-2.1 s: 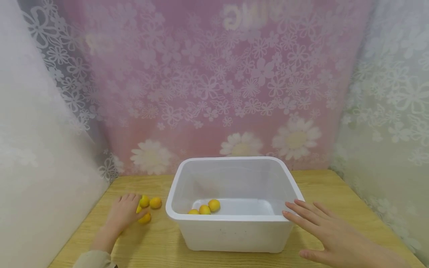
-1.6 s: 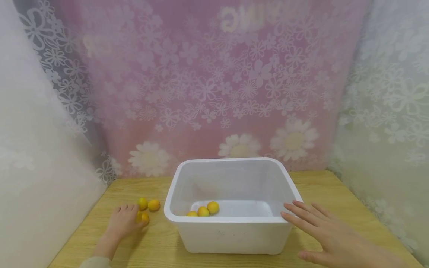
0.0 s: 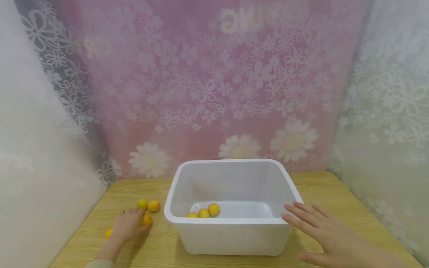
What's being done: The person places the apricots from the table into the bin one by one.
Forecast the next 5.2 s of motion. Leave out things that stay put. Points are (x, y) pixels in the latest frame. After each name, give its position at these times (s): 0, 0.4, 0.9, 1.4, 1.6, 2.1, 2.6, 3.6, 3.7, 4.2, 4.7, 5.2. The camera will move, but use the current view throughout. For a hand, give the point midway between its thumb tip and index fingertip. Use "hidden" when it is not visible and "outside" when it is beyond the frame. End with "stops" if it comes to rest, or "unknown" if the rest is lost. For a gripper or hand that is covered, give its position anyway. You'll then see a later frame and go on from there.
orange-yellow apricot: (146, 219) (148, 215) (148, 207) (151, 196) (152, 193) (154, 184) (157, 177) (171, 164) (173, 163) (182, 165) (202, 206) (202, 206)
left hand: (153, 218) (154, 216) (153, 208) (155, 198) (156, 194) (158, 186) (160, 179) (174, 167) (176, 166) (187, 167) (187, 165) (162, 183)

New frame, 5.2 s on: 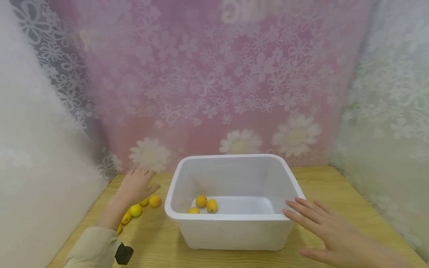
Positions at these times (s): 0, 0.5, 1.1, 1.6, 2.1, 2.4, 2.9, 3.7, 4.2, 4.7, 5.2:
orange blushed apricot: (155, 201) (155, 201) (157, 202) (159, 203) (161, 203) (161, 202) (158, 196) (154, 184) (154, 178) (158, 172) (161, 165)
left hand: (163, 180) (161, 192) (162, 197) (163, 203) (165, 205) (166, 204) (162, 199) (159, 185) (160, 179) (162, 173) (166, 166)

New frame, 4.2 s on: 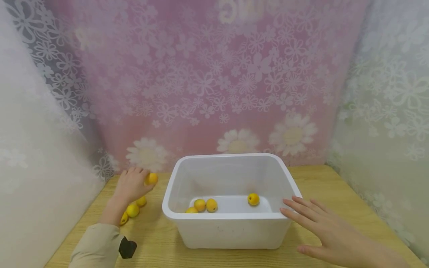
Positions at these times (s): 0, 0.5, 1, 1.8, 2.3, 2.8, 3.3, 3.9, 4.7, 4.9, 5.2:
orange blushed apricot: (152, 178) (156, 172) (159, 164) (176, 159) (185, 160) (217, 208) stops
left hand: (157, 179) (160, 172) (164, 165) (180, 161) (189, 162) (181, 159) (164, 173) (144, 190) (125, 216) (122, 221) (122, 227)

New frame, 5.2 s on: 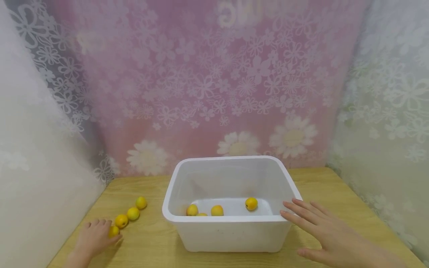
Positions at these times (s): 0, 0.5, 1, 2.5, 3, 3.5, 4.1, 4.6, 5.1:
oval yellow apricot: (114, 232) (115, 233) (114, 230) (145, 196) (152, 190) (156, 174) (175, 171) (231, 209) (231, 209)
left hand: (122, 229) (121, 234) (122, 230) (153, 196) (158, 189) (162, 174) (183, 171) (189, 168) (162, 180)

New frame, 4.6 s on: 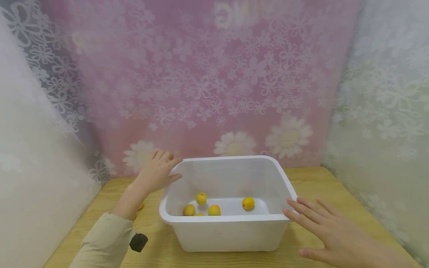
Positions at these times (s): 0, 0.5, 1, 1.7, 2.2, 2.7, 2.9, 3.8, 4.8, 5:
golden apricot with dark stem spot: (119, 224) (119, 224) (119, 224) (118, 221) (120, 222) (123, 220) (123, 217) (134, 202) (146, 193) (147, 189)
left hand: (186, 168) (159, 180) (139, 202) (128, 220) (127, 221) (130, 221) (130, 216) (143, 202) (153, 193) (154, 189)

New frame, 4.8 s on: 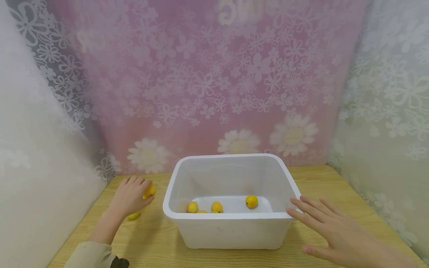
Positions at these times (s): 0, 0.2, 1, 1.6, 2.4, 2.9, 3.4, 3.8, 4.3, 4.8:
golden apricot with dark stem spot: (149, 191) (151, 187) (165, 172) (183, 170) (197, 207) stops
left hand: (157, 191) (157, 187) (172, 172) (190, 171) (164, 174) (150, 192) (142, 204) (141, 210) (141, 213) (136, 210)

